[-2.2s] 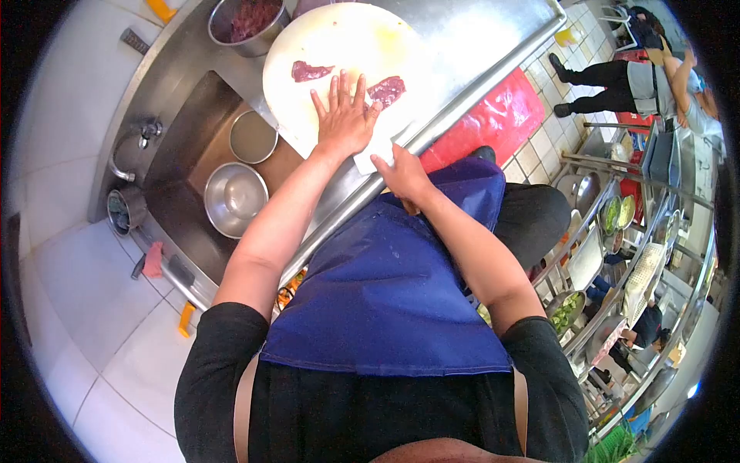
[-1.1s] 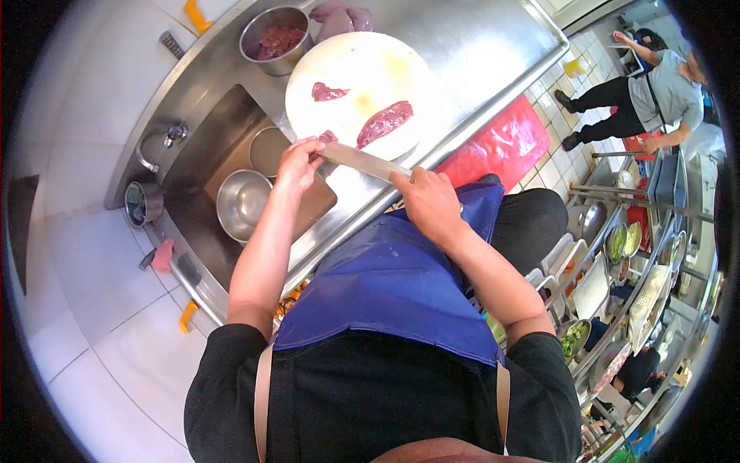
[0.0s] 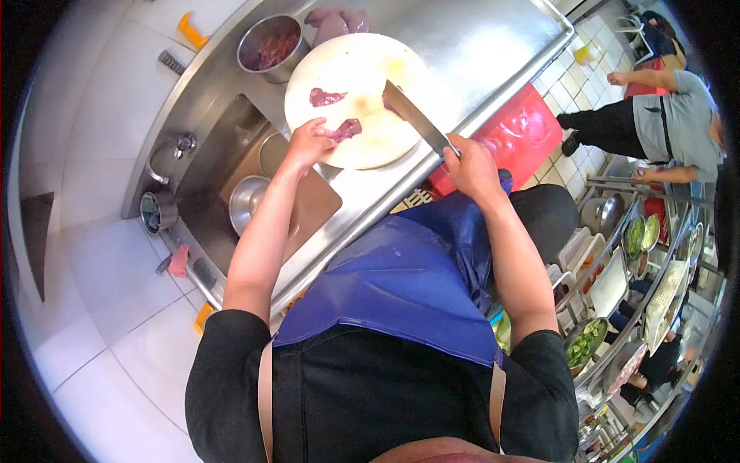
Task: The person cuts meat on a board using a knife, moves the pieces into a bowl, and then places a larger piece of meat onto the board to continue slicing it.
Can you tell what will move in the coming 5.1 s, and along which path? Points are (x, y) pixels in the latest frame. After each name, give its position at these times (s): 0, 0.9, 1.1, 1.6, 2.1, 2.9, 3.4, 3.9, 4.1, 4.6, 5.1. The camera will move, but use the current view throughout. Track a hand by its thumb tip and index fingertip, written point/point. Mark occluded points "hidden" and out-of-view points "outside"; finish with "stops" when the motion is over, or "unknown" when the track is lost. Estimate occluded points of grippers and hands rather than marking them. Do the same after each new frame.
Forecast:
steel cleaver: (423, 124) (367, 132) (398, 140) (421, 115) (428, 112) (423, 107) (414, 118) (361, 133) (371, 139) (420, 124) (429, 104)
small tapered strip of red meat: (326, 97) (326, 97) (326, 97) (326, 97) (326, 97) (333, 103) (363, 142) (361, 141) (362, 142) (359, 144) (374, 133)
thin slice of red meat: (345, 131) (350, 129) (351, 129) (358, 129) (281, 66) hidden hidden hidden hidden hidden hidden
left hand: (334, 137)/(328, 115) (344, 134)/(344, 129) (339, 136)/(340, 131) (356, 128)/(358, 117) (291, 66)/(290, 62) (346, 111)/(332, 106) (313, 132)/(312, 132) (359, 144)/(359, 139) (358, 145)/(357, 139) (352, 144)/(353, 140) (369, 136)/(375, 128)
right hand: (448, 146)/(448, 138) (409, 143)/(408, 137) (442, 156)/(444, 151) (449, 136)/(455, 133) (455, 134)/(461, 132) (451, 129)/(457, 129) (444, 138)/(449, 135) (397, 145)/(402, 143) (408, 153)/(413, 150) (450, 147)/(456, 144) (454, 131)/(461, 128)

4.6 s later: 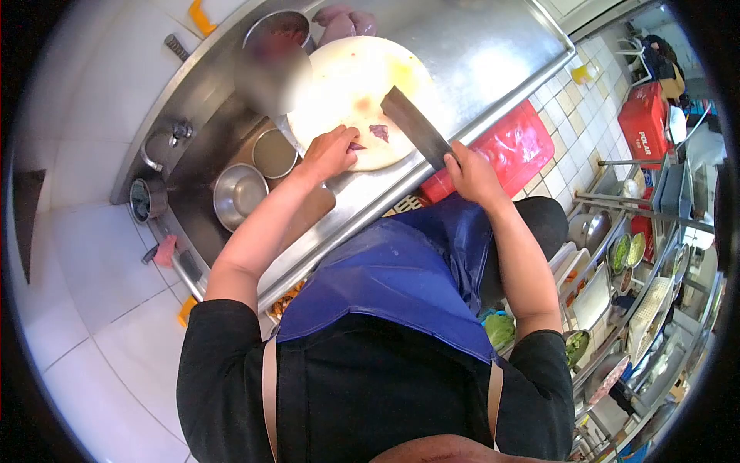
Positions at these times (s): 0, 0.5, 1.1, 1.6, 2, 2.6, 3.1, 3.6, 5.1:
steel cleaver: (420, 131) (430, 112) (444, 100) (461, 92) (461, 90) (435, 104) (434, 104) (437, 102) (426, 135)
small tapered strip of red meat: (357, 146) (373, 136) (286, 44) hidden hidden hidden hidden hidden hidden
long slab of red meat: (396, 109) (396, 109) (396, 109) (401, 112) (398, 100) (365, 139) (365, 145) (386, 139) (387, 130)
left hand: (351, 146)/(353, 142) (368, 139)/(375, 131) (285, 53)/(289, 39) (398, 111)/(397, 94) (394, 96)/(394, 93) (321, 168)/(324, 163) (380, 132)/(369, 126) (396, 133)/(406, 108) (388, 135)/(387, 122)
right hand: (447, 155)/(454, 153) (453, 140)/(460, 138) (465, 132)/(471, 133) (474, 120)/(479, 122) (475, 118)/(480, 121) (457, 131)/(461, 130) (452, 128)/(457, 130) (455, 127)/(459, 129) (466, 156)/(466, 150)

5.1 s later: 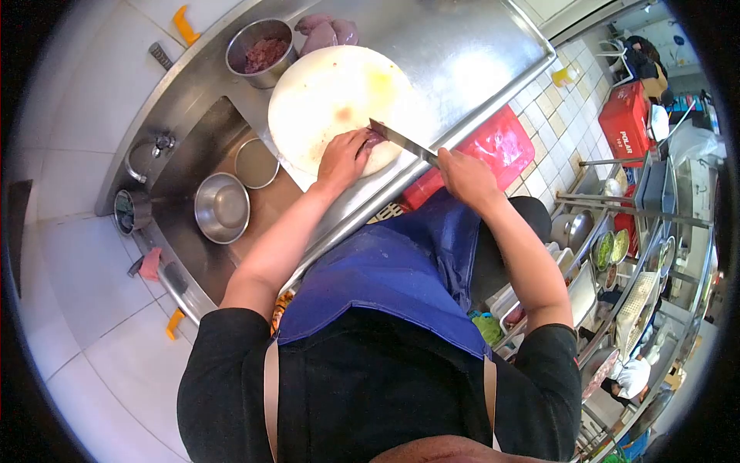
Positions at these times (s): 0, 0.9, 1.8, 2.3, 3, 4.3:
steel cleaver: (407, 144) (402, 150) (395, 155) (371, 148) (402, 150) (375, 166)
long slab of red meat: (369, 140) (365, 144) (363, 146) (358, 150) (351, 157) (351, 162)
left hand: (369, 145)/(369, 132) (364, 150)/(362, 138) (356, 152)/(357, 144) (351, 158)/(351, 150) (345, 162)/(345, 153) (345, 166)/(344, 160)
right hand: (447, 163)/(447, 158) (442, 169)/(443, 165) (433, 172)/(435, 167) (409, 166)/(412, 164) (434, 171)/(439, 169) (414, 179)/(416, 175)

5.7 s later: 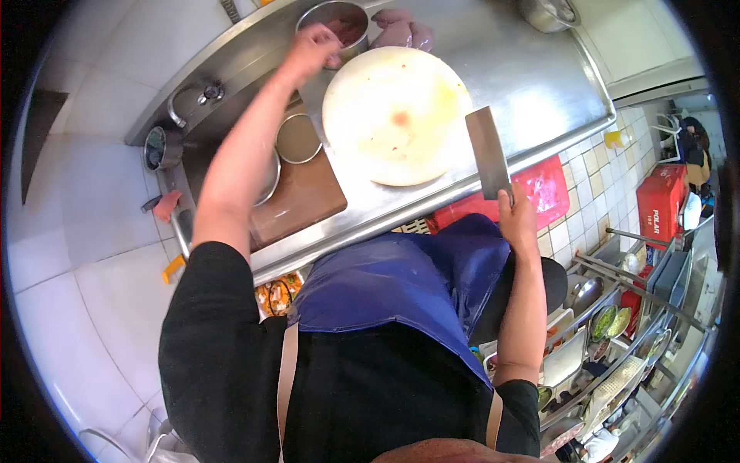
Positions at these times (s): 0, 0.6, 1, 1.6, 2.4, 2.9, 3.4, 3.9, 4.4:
steel cleaver: (490, 157) (505, 163) (513, 178) (510, 167) (450, 157) (441, 151) (439, 148) (427, 159) (417, 177)
large piece of purplish meat: (388, 17) (388, 17) (397, 21) (427, 17) (420, 150) stops
left hand: (338, 44)/(338, 40) (398, 10)/(389, 2) (396, 18)/(397, 13) (439, 12)/(429, 13) (370, 164)/(370, 157) (424, 142)/(424, 120) unknown
right hand: (503, 189)/(507, 190) (512, 198)/(516, 204) (513, 211)/(514, 220) (514, 202)/(514, 205) (447, 178)/(443, 185) (439, 171)/(435, 181) (438, 168)/(435, 175) (429, 180)/(426, 186) (420, 191)/(421, 198)

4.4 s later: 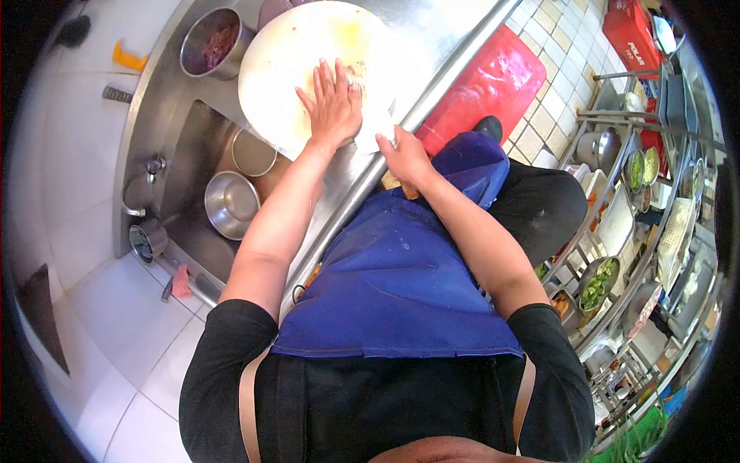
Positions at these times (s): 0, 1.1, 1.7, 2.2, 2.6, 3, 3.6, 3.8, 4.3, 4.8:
steel cleaver: (368, 122) (366, 154) (360, 156) (437, 64) (412, 60) (366, 129) (379, 48) (374, 63) (341, 103) (321, 102)
large piece of purplish meat: (343, 95) (343, 95) (343, 95) (343, 95) (343, 95) (343, 95) (350, 30) stops
narrow slice of purplish meat: hidden hidden hidden (317, 98) (294, 83) (270, 98) (309, 98) (343, 101) (314, 114) (329, 107)
right hand: (378, 133)/(385, 138) (373, 158)/(380, 157) (392, 168)/(404, 164) (460, 90)/(461, 94) (441, 82)/(444, 82) (411, 130)/(401, 120) (427, 66)/(420, 61) (419, 75)/(417, 71) (389, 116)/(386, 106) (377, 120)/(369, 107)

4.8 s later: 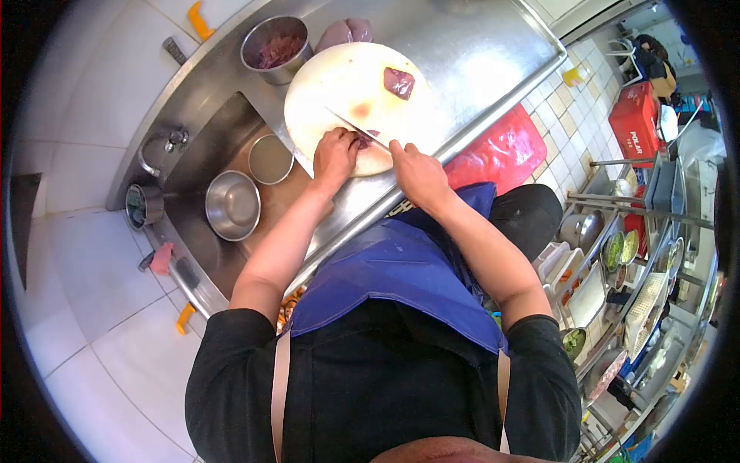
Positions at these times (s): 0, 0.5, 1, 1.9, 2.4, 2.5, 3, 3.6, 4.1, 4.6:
steel cleaver: (362, 132) (399, 152) (356, 136) (351, 137) (392, 154) (396, 147) (345, 139) (372, 150) (351, 155) (428, 121)
narrow slice of purplish meat: (363, 139) (359, 144) (357, 140) (347, 143) (345, 146) (344, 145) (342, 145) (338, 148) (339, 149) (351, 137)
left hand: (357, 141)/(358, 134) (356, 143)/(356, 136) (352, 144)/(351, 135) (343, 144)/(342, 135) (340, 149)/(342, 140) (335, 148)/(340, 138) (338, 145)/(337, 137) (330, 148)/(335, 140) (333, 147)/(332, 139) (337, 147)/(337, 143)
right hand: (403, 160)/(399, 148) (435, 176)/(435, 167) (395, 162)/(393, 154) (384, 167)/(383, 160) (418, 183)/(423, 179) (419, 179)/(426, 177) (377, 167)/(378, 161) (399, 182)/(404, 177) (386, 184)/(385, 178) (450, 155)/(457, 150)

